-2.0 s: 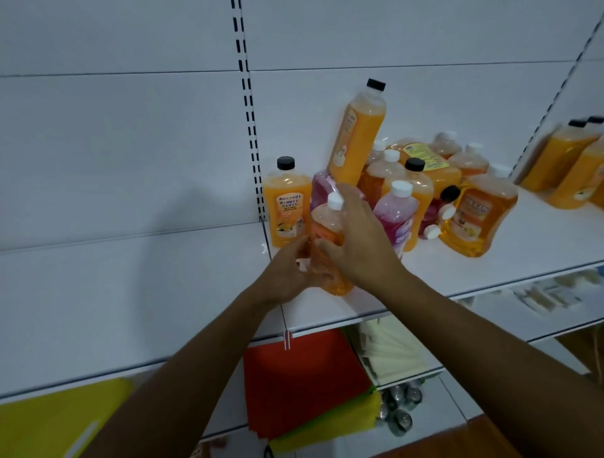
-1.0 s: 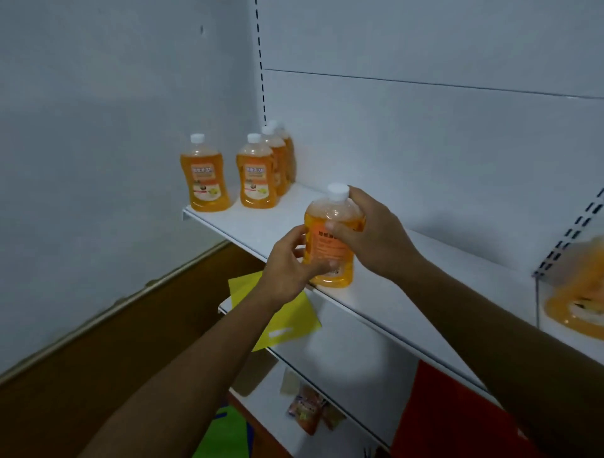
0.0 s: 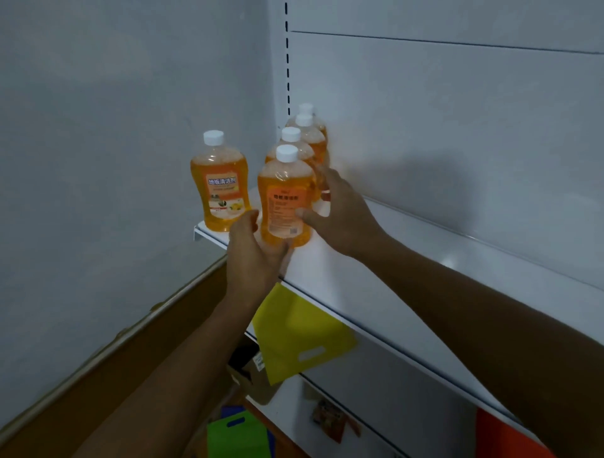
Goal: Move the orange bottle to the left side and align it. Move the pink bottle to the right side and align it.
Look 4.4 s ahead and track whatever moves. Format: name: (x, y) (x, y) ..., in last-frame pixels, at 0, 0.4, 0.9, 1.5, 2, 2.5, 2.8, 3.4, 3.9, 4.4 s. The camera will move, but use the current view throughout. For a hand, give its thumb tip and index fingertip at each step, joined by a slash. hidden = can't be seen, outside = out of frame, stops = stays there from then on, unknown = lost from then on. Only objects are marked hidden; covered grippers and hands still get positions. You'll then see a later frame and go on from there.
left hand: (293, 234)/(266, 212) (434, 306)/(407, 265) outside outside unknown
right hand: (293, 208)/(309, 165) (464, 278)/(477, 246) outside outside unknown

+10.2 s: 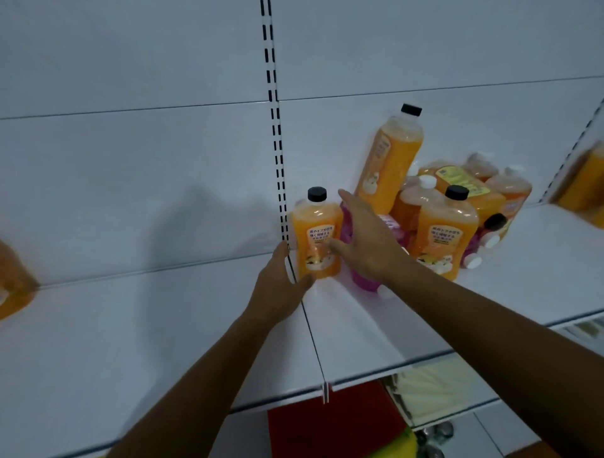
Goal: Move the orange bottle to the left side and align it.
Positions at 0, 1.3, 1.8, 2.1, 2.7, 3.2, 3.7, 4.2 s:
orange bottle with black cap: (317, 236) outside outside outside outside stops
orange bottle with white cap: (508, 194) (508, 194) (508, 194) (508, 194) (508, 194) (508, 194) (501, 206) (559, 219)
left hand: (316, 271)/(295, 240) outside outside outside outside (542, 249)/(518, 236) (522, 254)/(500, 242) (567, 245)/(542, 218)
right hand: (322, 239)/(340, 188) outside outside outside outside (562, 204)/(561, 166) (501, 203)/(500, 164) (565, 210)/(552, 183)

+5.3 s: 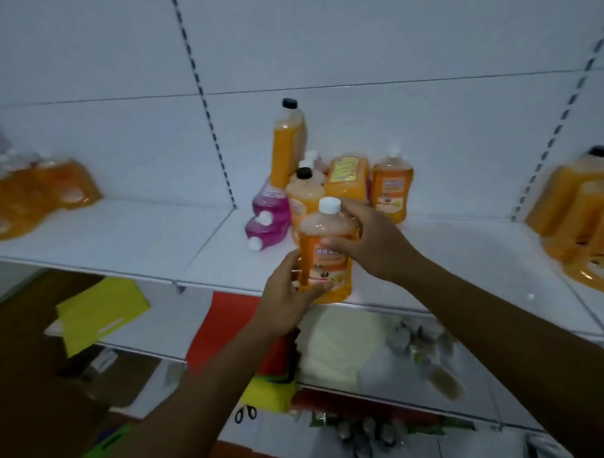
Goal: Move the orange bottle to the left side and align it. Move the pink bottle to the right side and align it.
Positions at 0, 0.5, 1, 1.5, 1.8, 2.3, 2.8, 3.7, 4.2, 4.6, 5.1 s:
orange bottle with white cap: (327, 252) (126, 237) (59, 215) (55, 195) (60, 193) (51, 194) stops
orange bottle with black cap: (287, 144) (287, 144) (287, 144) (287, 144) (287, 144) (287, 144) (287, 144) (286, 145) (249, 147) (250, 197) (440, 276)
left hand: (331, 280)/(317, 253) (120, 261)/(111, 240) (58, 229)/(43, 221) (47, 202)/(39, 195) (54, 210)/(42, 197) (73, 229)/(64, 212) (201, 263)/(204, 237) (284, 172)/(279, 147) (253, 174)/(242, 143) (247, 233)/(244, 190) (454, 335)/(440, 259)
right hand: (319, 239)/(323, 202) (92, 238)/(97, 190) (27, 211)/(30, 183) (31, 193)/(35, 166) (35, 194)/(42, 167) (59, 205)/(81, 179) (192, 237)/(223, 211) (260, 121)/(290, 104) (230, 118)/(250, 99) (233, 160)/(249, 136) (429, 243)/(462, 206)

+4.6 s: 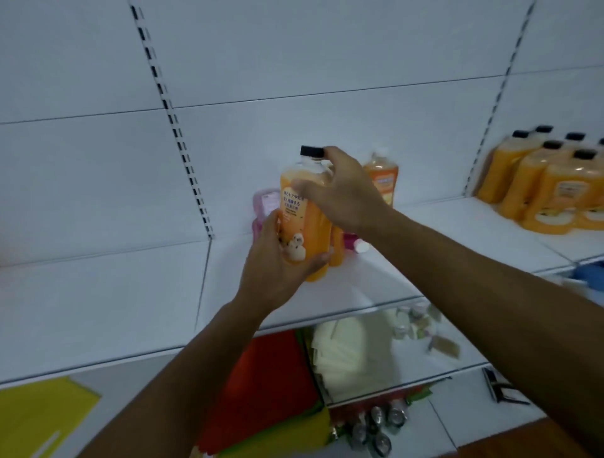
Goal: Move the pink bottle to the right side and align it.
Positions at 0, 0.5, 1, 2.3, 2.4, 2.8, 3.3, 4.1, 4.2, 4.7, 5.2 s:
orange bottle with black cap: (307, 213) (507, 250) (571, 214) (587, 206) stops
orange bottle with white cap: (380, 179) (380, 179) (380, 179) (380, 179) (389, 184) (386, 186) (436, 211) (282, 283) (212, 298) outside outside
left hand: (335, 253)/(288, 208) (556, 297)/(504, 236) (590, 236)/(554, 206) (417, 235)/(393, 219) (421, 230)/(398, 210) (415, 224)/(388, 202) (447, 242)/(408, 218) (303, 307)/(265, 286) (237, 322)/(197, 302) outside outside
right hand: (296, 174)/(302, 146) (525, 221)/(537, 185) (582, 195)/(594, 163) (406, 190)/(410, 161) (396, 189)/(401, 159) (384, 190)/(388, 161) (436, 212)/(426, 183) (278, 289)/(260, 235) (203, 305)/(186, 249) outside outside

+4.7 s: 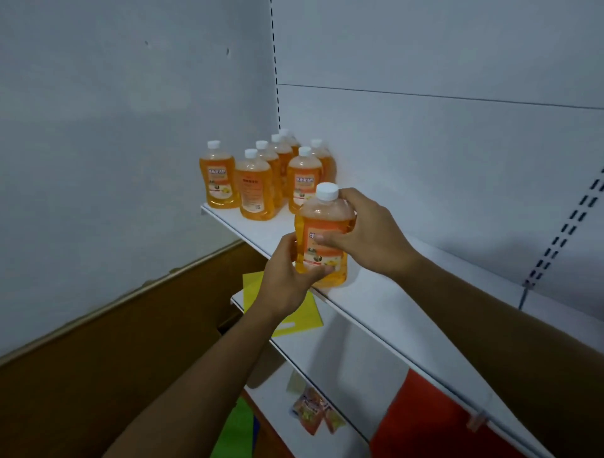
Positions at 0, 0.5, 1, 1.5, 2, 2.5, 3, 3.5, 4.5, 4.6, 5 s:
orange bottle with white cap: (323, 236) (294, 191) (289, 187) (278, 187) hidden hidden hidden hidden hidden hidden hidden
left hand: (333, 265)/(312, 237) (297, 212)/(290, 195) (292, 212)/(288, 192) (357, 263)/(350, 224) (593, 409)/(581, 339) outside outside outside unknown
right hand: (312, 234)/(324, 193) (285, 186)/(301, 160) (284, 186)/(305, 158) (365, 230)/(402, 199) outside outside outside outside unknown

